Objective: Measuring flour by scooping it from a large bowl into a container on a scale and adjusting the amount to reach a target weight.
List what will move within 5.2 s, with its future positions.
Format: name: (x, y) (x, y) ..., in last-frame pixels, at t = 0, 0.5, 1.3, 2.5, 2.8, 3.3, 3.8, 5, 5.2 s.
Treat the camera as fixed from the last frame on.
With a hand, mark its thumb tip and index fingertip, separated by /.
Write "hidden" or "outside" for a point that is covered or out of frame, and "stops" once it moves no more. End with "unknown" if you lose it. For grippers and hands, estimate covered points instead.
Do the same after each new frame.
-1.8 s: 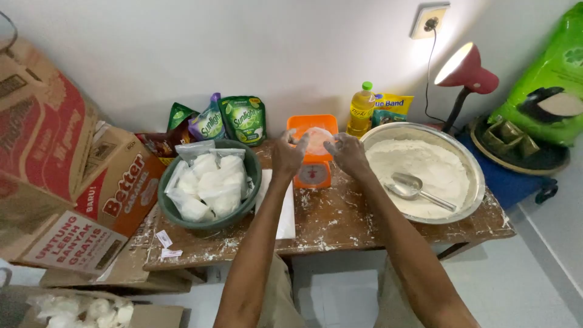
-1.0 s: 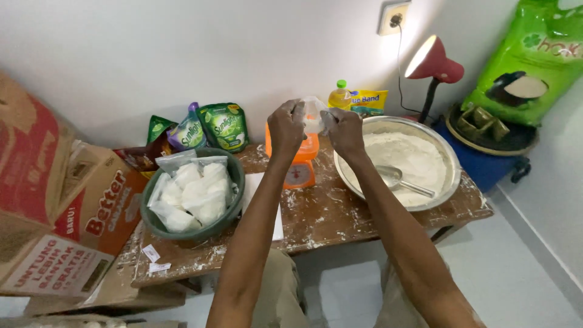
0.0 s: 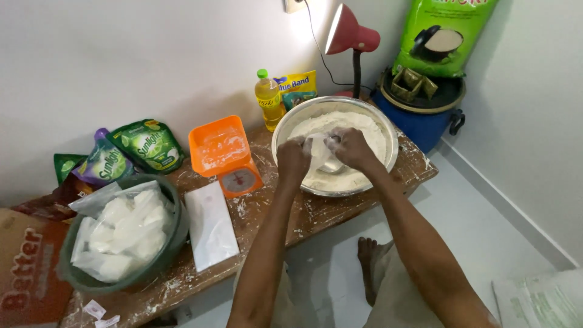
small clear plastic bag with flour: (318, 153) (311, 148) (306, 148) (304, 152) (316, 151) (322, 158) (321, 164) (321, 154) (319, 150)
metal scoop: (333, 165) (334, 162) (337, 177) (328, 158) (347, 150) (355, 143) (340, 157) (365, 147) (348, 156)
left hand: (311, 138)/(309, 142) (300, 134)/(300, 132) (295, 133)/(296, 136) (297, 134)/(298, 136) (306, 134)/(309, 140) (311, 141)/(312, 144) (320, 146)/(322, 148) (307, 137)/(310, 135) (306, 131)/(307, 131)
right hand: (329, 142)/(327, 141) (353, 162)/(349, 164) (348, 172)/(350, 180) (341, 168)/(342, 165) (368, 164)/(368, 162) (375, 160)/(380, 161) (362, 169)/(366, 171) (392, 175)/(391, 151) (370, 162)/(369, 162)

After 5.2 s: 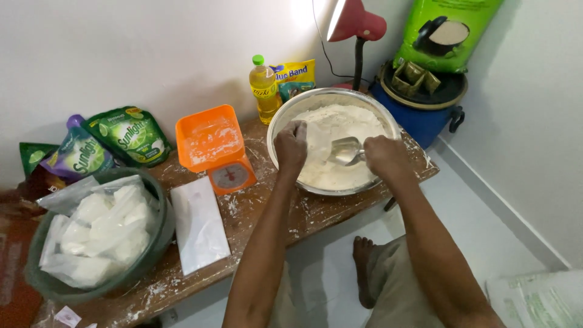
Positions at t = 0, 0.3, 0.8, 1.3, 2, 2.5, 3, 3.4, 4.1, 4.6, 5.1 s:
small clear plastic bag with flour: (317, 143) (318, 142) (327, 148) (328, 149) (316, 149) (315, 145) (320, 132) (317, 136) (308, 135) (262, 119) (200, 118)
metal scoop: (349, 151) (338, 155) (341, 160) (338, 161) (333, 163) stops
left hand: (304, 122)/(306, 123) (308, 122)/(309, 123) (321, 127)/(322, 126) (327, 128)/(327, 127) (308, 132)/(310, 134) (304, 125)/(306, 129) (300, 115)/(302, 119) (304, 118)/(304, 121) (293, 113)/(293, 116) (240, 88)/(242, 95) (169, 89)/(175, 93)
right hand: (371, 158)/(369, 157) (354, 158)/(355, 159) (356, 160)/(357, 162) (324, 149)/(333, 147) (327, 142)/(324, 146) (323, 136)/(323, 141) (344, 118)/(329, 133) (320, 123)/(329, 120) (319, 118)/(320, 123) (270, 96)/(271, 97) (214, 88)/(212, 88)

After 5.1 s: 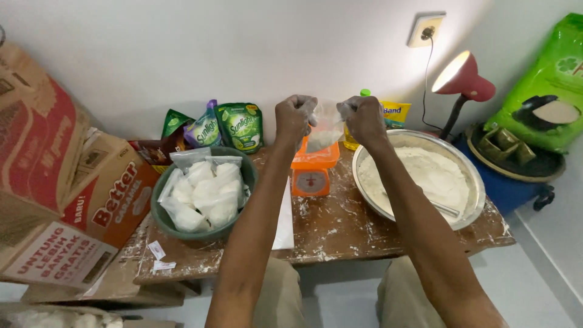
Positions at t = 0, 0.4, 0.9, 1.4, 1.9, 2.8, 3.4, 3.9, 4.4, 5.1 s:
small clear plastic bag with flour: (325, 127) (311, 139) (311, 140) (311, 140) (311, 140) (316, 140) (329, 125) (388, 157) (404, 182) (395, 174)
metal scoop: (426, 201) (426, 201) (426, 201) (426, 201) (426, 201) (426, 201) (426, 201) (426, 201) (426, 201) (409, 194)
left hand: (314, 99)/(315, 103) (302, 120)/(303, 123) (292, 113)/(288, 123) (266, 148)/(274, 160) (266, 161)/(270, 164) (310, 128)/(305, 136) (318, 118)/(320, 117) (382, 145)/(383, 150) (402, 163)/(399, 167) (392, 156)/(392, 165)
right hand: (341, 107)/(338, 107) (325, 126)/(326, 130) (323, 122)/(331, 134) (345, 155)/(347, 163) (346, 160)/(346, 161) (324, 130)/(324, 145) (344, 123)/(340, 123) (403, 151)/(396, 157) (421, 171)/(417, 183) (430, 196)/(425, 198)

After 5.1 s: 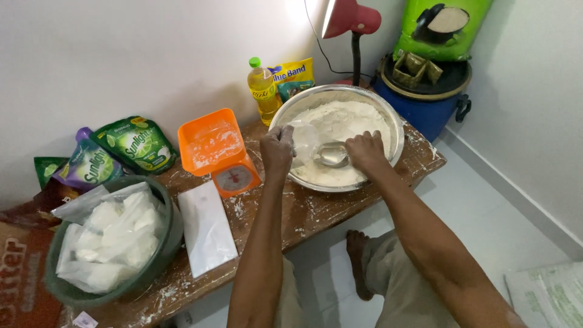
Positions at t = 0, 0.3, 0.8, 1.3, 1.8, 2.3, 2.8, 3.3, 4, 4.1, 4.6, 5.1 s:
small clear plastic bag with flour: (303, 144) (305, 142) (303, 142) (313, 140) (325, 150) (323, 155) (326, 157) (328, 159) (327, 155) (328, 153) (324, 142) (323, 141)
metal scoop: (335, 155) (329, 153) (325, 148) (350, 130) (362, 127) (347, 143) (343, 148) (337, 147) (346, 143) (351, 136) (355, 147) (341, 157)
left hand: (290, 126)/(294, 137) (292, 126)/(295, 136) (290, 126)/(294, 136) (299, 122)/(304, 135) (311, 133)/(314, 137) (316, 139)/(319, 143) (320, 141)/(324, 146) (322, 142)/(325, 147) (321, 144)/(324, 145) (318, 141)/(322, 141) (308, 127)/(313, 127) (308, 127)/(313, 128)
right hand: (354, 150)/(351, 152) (347, 152)/(346, 154) (337, 150)/(337, 152) (373, 141)/(371, 140) (390, 144)/(390, 144) (376, 155)/(376, 151) (368, 155)/(369, 154) (359, 153)/(361, 154) (371, 152)/(371, 149) (380, 147)/(379, 146) (379, 147)/(375, 156) (359, 155)/(358, 161)

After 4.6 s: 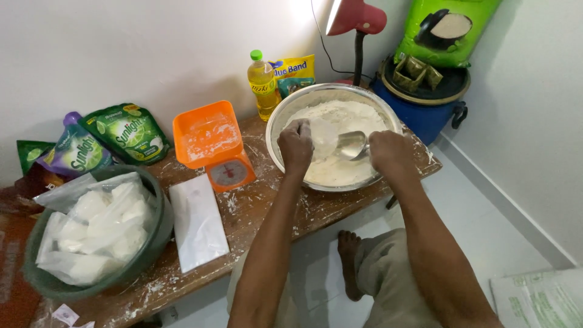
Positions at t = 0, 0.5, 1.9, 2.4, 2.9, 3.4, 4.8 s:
small clear plastic bag with flour: (322, 139) (321, 138) (304, 128) (227, 101) (185, 113) (194, 131) (192, 132)
metal scoop: (353, 146) (339, 156) (325, 160) stops
left hand: (307, 123)/(312, 124) (307, 123)/(312, 125) (290, 111)/(294, 124) (202, 81)/(211, 95) (161, 97)/(170, 107) (176, 117)/(181, 127) (154, 197)/(171, 208)
right hand: (378, 147)/(373, 156) (356, 154)/(355, 160) (315, 116)/(317, 125) (238, 84)/(244, 98) (192, 98)/(196, 110) (203, 121)/(203, 128) (262, 164)/(262, 162)

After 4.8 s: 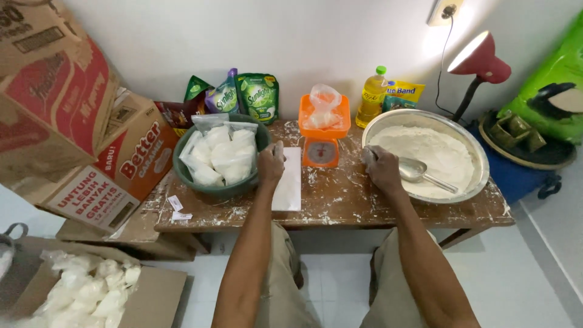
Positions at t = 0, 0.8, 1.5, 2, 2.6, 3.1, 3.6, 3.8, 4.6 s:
small clear plastic bag with flour: (323, 107) (326, 105) (332, 91) (372, 109) (403, 138) (407, 150) (401, 138) (402, 137) (407, 144)
left hand: (280, 142)/(284, 155) (320, 90)/(307, 95) (321, 82)/(325, 84) (364, 95)/(363, 102) (404, 116)/(403, 125) (412, 130)/(405, 139) (399, 122)/(398, 132) (399, 120)/(399, 130) (403, 127)/(400, 139)
right hand: (365, 148)/(363, 148) (342, 99)/(342, 106) (340, 87)/(336, 91) (381, 98)/(376, 106) (417, 129)/(412, 139) (416, 132)/(415, 138) (428, 173)/(426, 175) (428, 173)/(425, 175) (439, 172)/(435, 178)

